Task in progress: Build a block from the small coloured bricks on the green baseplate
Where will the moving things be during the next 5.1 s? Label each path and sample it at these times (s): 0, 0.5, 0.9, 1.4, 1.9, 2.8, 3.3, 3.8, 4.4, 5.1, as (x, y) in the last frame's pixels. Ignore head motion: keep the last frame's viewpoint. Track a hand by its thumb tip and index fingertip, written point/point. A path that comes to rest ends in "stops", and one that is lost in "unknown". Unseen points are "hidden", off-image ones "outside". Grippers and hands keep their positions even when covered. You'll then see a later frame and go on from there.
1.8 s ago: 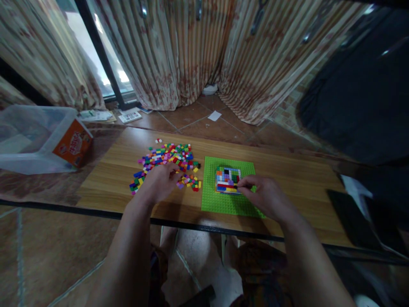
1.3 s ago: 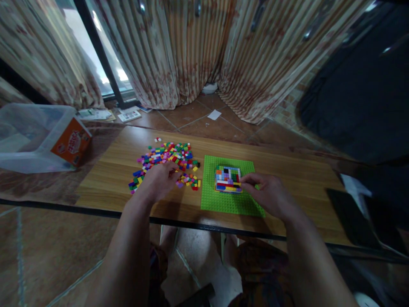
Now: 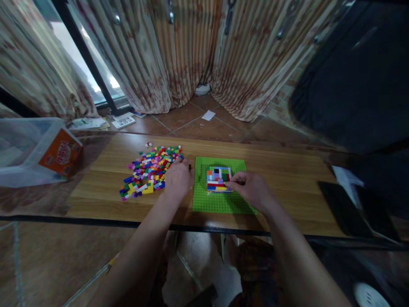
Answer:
small black brick: (190, 166) (201, 165) (225, 174) (230, 177) hidden hidden hidden hidden hidden hidden
left hand: (191, 170)/(190, 167) (199, 168)/(203, 164) (220, 178)/(224, 165) (225, 180)/(231, 167) (226, 179)/(232, 163) (213, 172)/(217, 164) (208, 171)/(213, 165) (184, 168)/(190, 165) (181, 170)/(188, 167) (174, 184)/(186, 182)
right hand: (226, 182)/(230, 187) (242, 169)/(240, 176) (228, 177)/(225, 175) (231, 180)/(227, 182) (236, 181)/(234, 180) (232, 188)/(234, 187) (228, 189)/(235, 188) (244, 168)/(246, 180) (237, 169)/(239, 179) (233, 171)/(235, 179)

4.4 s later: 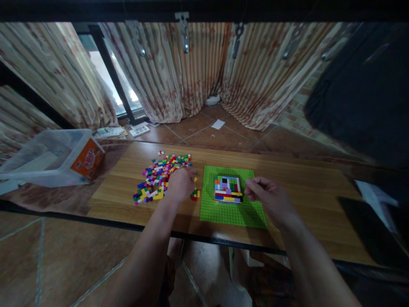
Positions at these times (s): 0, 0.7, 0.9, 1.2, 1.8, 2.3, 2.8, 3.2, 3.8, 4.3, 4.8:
left hand: (190, 177)/(197, 174) (183, 191)/(194, 190) (185, 189)/(195, 189) (190, 188)/(197, 189) (188, 187)/(193, 190) (199, 182)/(202, 183) (238, 195)/(242, 199) (240, 195)/(242, 200) (241, 195)/(243, 202) (239, 196)/(242, 198) (237, 190)/(240, 188)

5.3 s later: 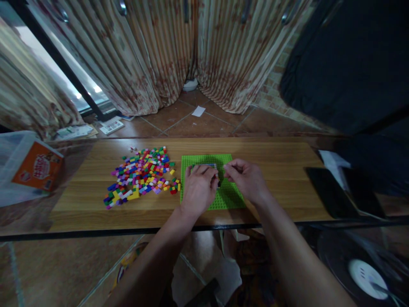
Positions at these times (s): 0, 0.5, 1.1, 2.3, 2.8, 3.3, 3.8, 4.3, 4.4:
green baseplate with brick structure: (213, 182) (213, 182) (221, 176) (211, 186) (198, 185) (188, 185) (193, 186) stops
left hand: (215, 179)/(218, 176) (191, 166)/(192, 164) (210, 170)/(209, 164) (244, 224)/(248, 210) (230, 224)/(230, 217) (220, 221)/(221, 213) (228, 225)/(226, 220) (228, 229)/(224, 229) (228, 231)/(223, 233)
right hand: (224, 166)/(224, 172) (221, 170)/(219, 171) (219, 172)/(232, 159) (204, 171)/(208, 165) (191, 171)/(197, 167) (184, 170)/(190, 167) (193, 169)/(197, 167) (190, 171)/(194, 168) (191, 170)/(194, 168)

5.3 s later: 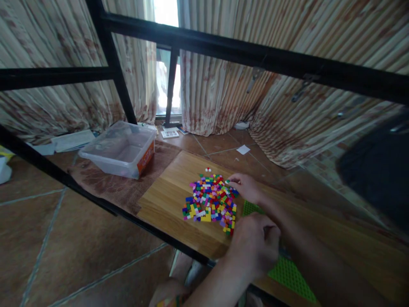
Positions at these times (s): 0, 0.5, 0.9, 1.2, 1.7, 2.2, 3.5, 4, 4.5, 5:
small yellow brick: hidden (291, 233) (309, 260) (312, 255) (307, 241) (290, 229) (290, 228) hidden hidden hidden
small white brick: hidden hidden (301, 256) (302, 251) (287, 236) (276, 229) (284, 234) (291, 237) (292, 238) (297, 232)
left hand: (274, 231)/(279, 245) (295, 241)/(291, 234) (313, 269)/(310, 269) (314, 261)/(308, 263) (299, 244)/(293, 245) (282, 236)/(280, 235) (293, 243)/(290, 241) (298, 246)/(295, 241) (297, 244)/(295, 246) (297, 239)/(290, 241)
right hand: (229, 183)/(226, 185) (300, 241)/(292, 239) (315, 266)/(302, 260) (316, 258)/(304, 256) (311, 242)/(299, 236) (295, 233)/(288, 230) (289, 230)/(291, 230) (303, 242)/(293, 240) (299, 245)/(292, 247) (303, 236)/(295, 235)

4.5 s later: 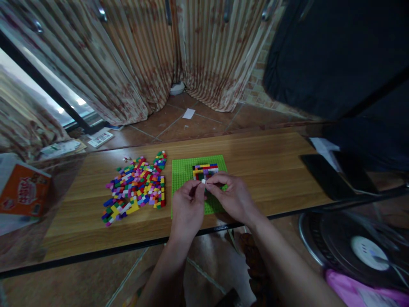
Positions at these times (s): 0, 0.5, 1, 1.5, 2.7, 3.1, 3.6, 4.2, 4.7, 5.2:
small white brick: (204, 181) (215, 170) (215, 170) (215, 167) (214, 169) (214, 169) (214, 169) (214, 169) hidden hidden
small white brick: hidden (199, 178) (200, 179) (199, 179) (203, 179) (206, 181) (223, 170) (219, 170) (217, 170) (215, 170)
right hand: (206, 184)/(203, 188) (216, 172)/(214, 174) (212, 170)/(214, 174) (215, 166)/(218, 171) (220, 166)/(215, 171) (207, 181)/(203, 184) (223, 172)/(221, 172) (219, 172)/(217, 172) (215, 172)/(215, 171) (216, 168)/(217, 169)

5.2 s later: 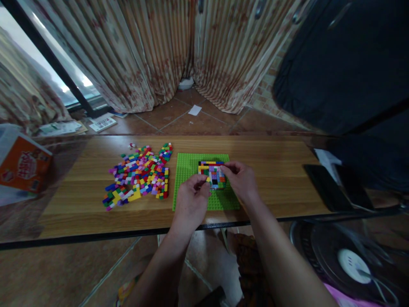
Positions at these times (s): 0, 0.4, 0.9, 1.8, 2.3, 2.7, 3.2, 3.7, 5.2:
small green brick: hidden hidden hidden hidden hidden hidden (214, 176) (216, 176) (224, 168)
right hand: (222, 167)/(222, 167) (220, 167)/(221, 168) (216, 180)/(211, 181) (230, 171)/(226, 172) (211, 180)/(206, 179) (209, 185)/(205, 184) (216, 180)/(215, 174) (216, 179)/(214, 175) (226, 166)/(223, 169)

